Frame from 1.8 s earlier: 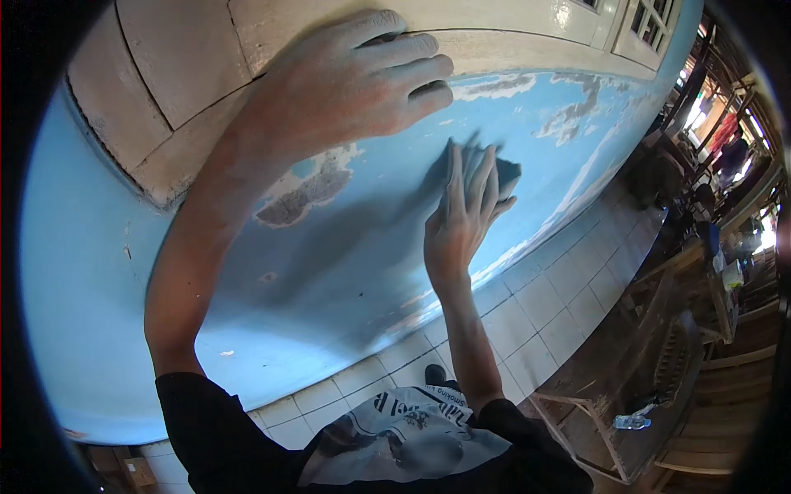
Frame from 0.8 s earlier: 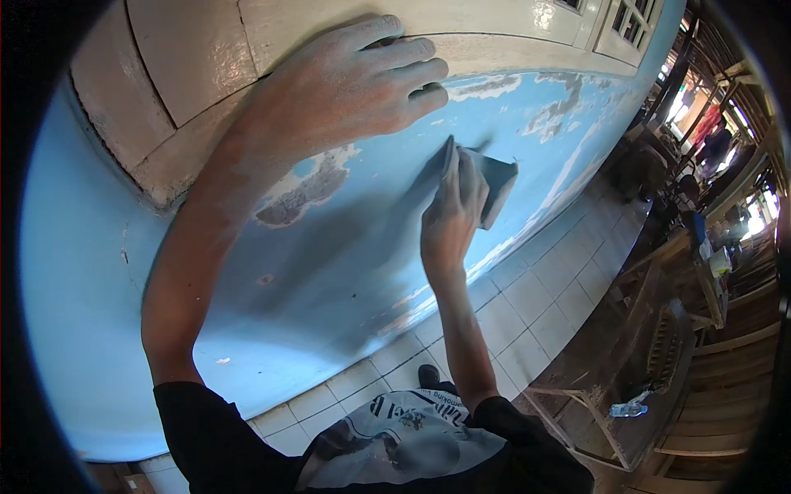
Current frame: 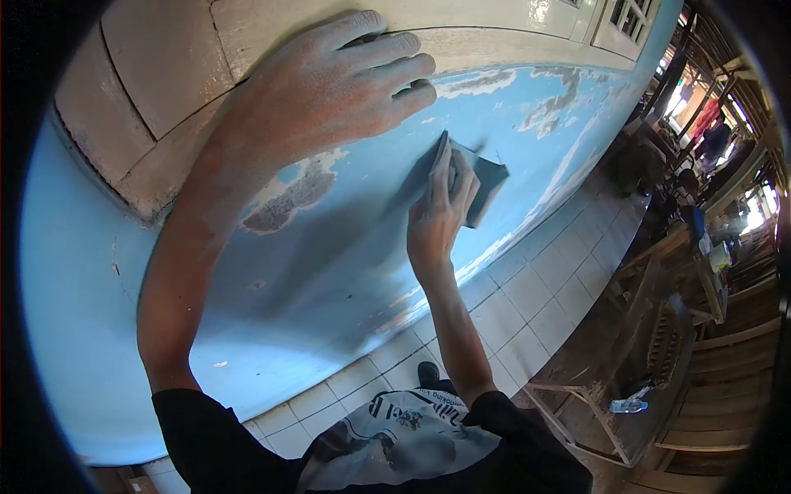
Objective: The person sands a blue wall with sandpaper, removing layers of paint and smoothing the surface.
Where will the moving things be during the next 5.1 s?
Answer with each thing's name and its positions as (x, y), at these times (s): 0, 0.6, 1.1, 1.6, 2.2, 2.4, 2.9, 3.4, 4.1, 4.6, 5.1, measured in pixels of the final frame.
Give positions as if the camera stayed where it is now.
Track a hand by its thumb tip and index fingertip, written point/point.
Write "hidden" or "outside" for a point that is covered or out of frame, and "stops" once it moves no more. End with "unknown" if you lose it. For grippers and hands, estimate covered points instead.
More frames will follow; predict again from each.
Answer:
folded grey sandpaper: (476, 175) (475, 184) (479, 178) (484, 176) (472, 184) (466, 188) (469, 188) (466, 188) (453, 195) (456, 193) (457, 189)
left hand: (376, 97)/(398, 85) (375, 90)/(401, 77) (377, 91)/(399, 78) (377, 97)/(400, 82) (376, 88)/(401, 78) (377, 91)/(403, 80) (390, 79)/(389, 78) (384, 81)/(389, 79) (395, 76)/(397, 77) (394, 77)/(397, 76) (394, 69)/(398, 70)
right hand: (435, 199)/(443, 141) (430, 199)/(439, 148) (434, 197)/(444, 142) (435, 190)/(448, 139) (420, 196)/(431, 155) (414, 179)/(430, 146) (423, 176)/(437, 145) (419, 179)/(433, 149) (407, 188)/(419, 159) (413, 180)/(423, 151) (415, 179)/(427, 148)

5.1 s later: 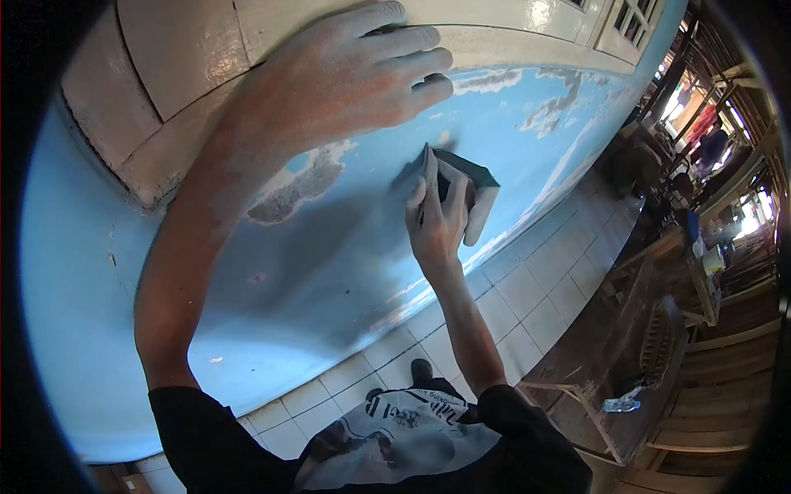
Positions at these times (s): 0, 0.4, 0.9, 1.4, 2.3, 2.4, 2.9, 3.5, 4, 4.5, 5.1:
folded grey sandpaper: (462, 185) (486, 155) (449, 189) (444, 166) (485, 148) (439, 177) (466, 153) (450, 158) (393, 187) (402, 182) (440, 148)
left hand: (408, 63)/(413, 64) (407, 68)/(408, 70) (408, 63)/(403, 68) (382, 82)/(410, 76) (387, 89)/(416, 80) (385, 85)/(417, 75) (397, 76)/(410, 74) (407, 66)/(415, 64) (387, 69)/(397, 74) (391, 74)/(402, 77) (389, 89)/(412, 76)
right hand: (420, 175)/(434, 143) (438, 144)/(449, 116) (418, 182)/(419, 153) (401, 172)/(414, 140) (454, 148)/(472, 121) (409, 192)/(421, 154) (431, 162)/(450, 133) (405, 170)/(426, 135) (371, 219)/(356, 182) (359, 214)/(356, 182) (365, 173)/(410, 114)

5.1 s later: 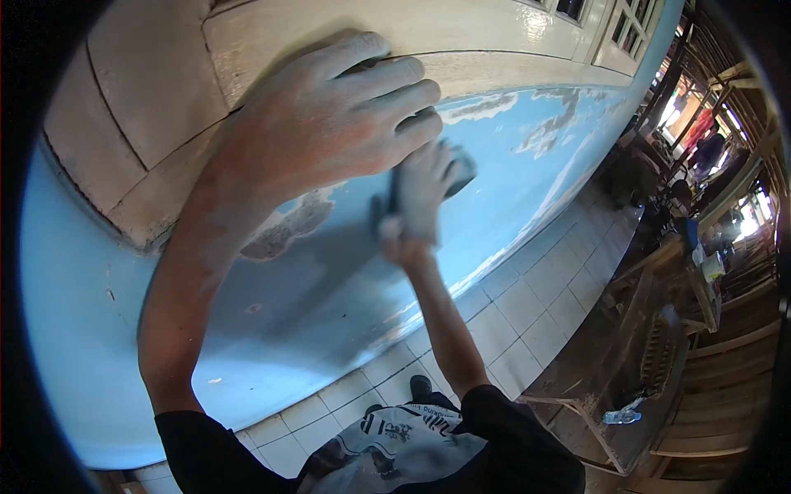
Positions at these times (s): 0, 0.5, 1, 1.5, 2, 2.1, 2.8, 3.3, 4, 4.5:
folded grey sandpaper: (433, 177) (502, 140) (488, 145) (544, 131) (511, 139) (534, 133) (459, 168) (435, 171) (414, 174) (447, 168)
left hand: (378, 123)/(400, 110) (378, 124)/(403, 110) (379, 120)/(402, 106) (363, 131)/(402, 105) (360, 130)/(398, 107) (358, 130)/(399, 105) (382, 117)/(429, 82) stops
right hand: (358, 203)/(402, 143) (473, 148)/(485, 127) (456, 158)/(479, 119) (504, 121)/(521, 95) (459, 164)/(478, 123) (505, 132)/(524, 115) (413, 173)/(465, 139) (373, 189)/(406, 139) (364, 205)/(368, 167) (394, 203)/(403, 153)

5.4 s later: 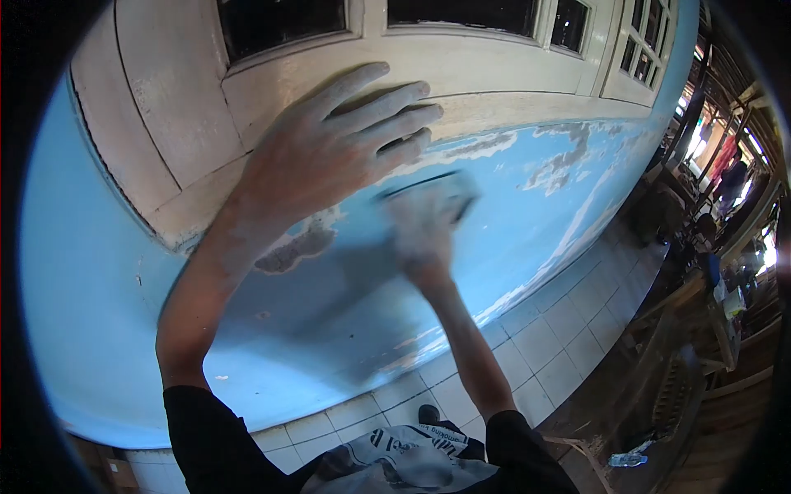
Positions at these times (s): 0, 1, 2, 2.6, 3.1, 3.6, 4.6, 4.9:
folded grey sandpaper: (430, 203) (446, 201) (478, 191) (457, 201) (486, 192) (455, 195) (373, 229) (374, 223)
right hand: (391, 241)/(387, 206) (397, 229)/(395, 194) (444, 208)/(451, 173) (425, 224)/(424, 201) (437, 211)/(434, 190) (415, 225)/(417, 189) (363, 278)/(350, 250) (379, 259)/(365, 238)

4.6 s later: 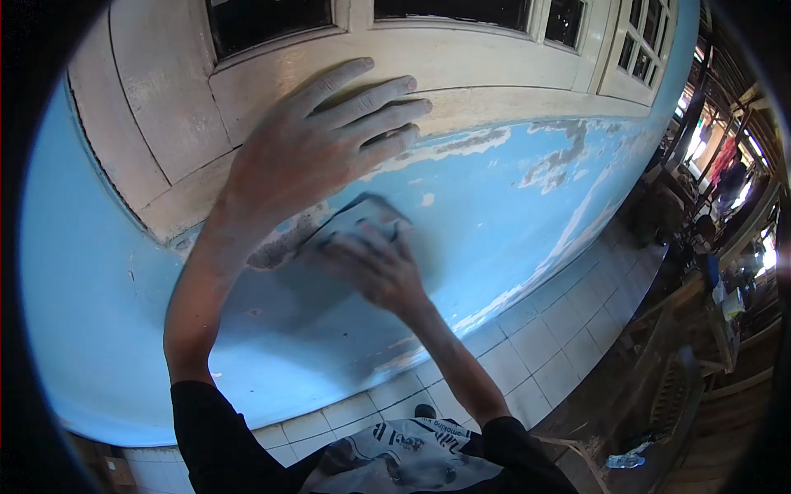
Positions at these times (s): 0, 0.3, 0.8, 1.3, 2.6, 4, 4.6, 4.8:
folded grey sandpaper: (365, 226) (365, 220) (374, 212) (473, 190) (400, 208) (350, 232) (358, 228) (327, 255)
right hand: (354, 276)/(341, 247) (370, 256)/(356, 235) (390, 236)/(385, 215) (409, 214)/(416, 178) (383, 250)/(372, 222) (352, 261)/(332, 249) (343, 271)/(333, 261) (334, 282)/(328, 274)

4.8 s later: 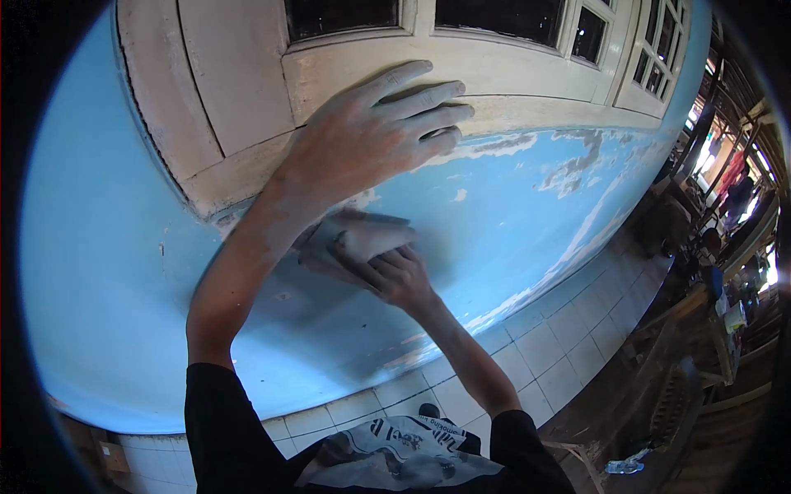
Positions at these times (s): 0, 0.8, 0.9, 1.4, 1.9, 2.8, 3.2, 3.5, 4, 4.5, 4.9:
folded grey sandpaper: (358, 243) (520, 182) (451, 192) (544, 171) (561, 165) (583, 157) (585, 166) (578, 176) (522, 185) (500, 190) (494, 181)
left hand: (415, 147)/(445, 132) (418, 145)/(447, 126) (421, 145)/(451, 124) (419, 139)/(450, 124) (456, 131)/(480, 115) (457, 130)/(478, 113) (456, 130)/(477, 113) (453, 130)/(476, 113) (450, 127)/(471, 117) (449, 131)/(464, 119) (451, 132)/(461, 121)
right hand: (365, 270)/(358, 262) (491, 196)/(502, 165) (465, 208)/(464, 178) (523, 186)/(529, 157) (532, 179)/(532, 157) (566, 167)/(568, 143) (554, 179)/(556, 163) (554, 185)/(555, 170) (507, 218)/(513, 184) (467, 210)/(477, 176) (448, 205)/(459, 169)

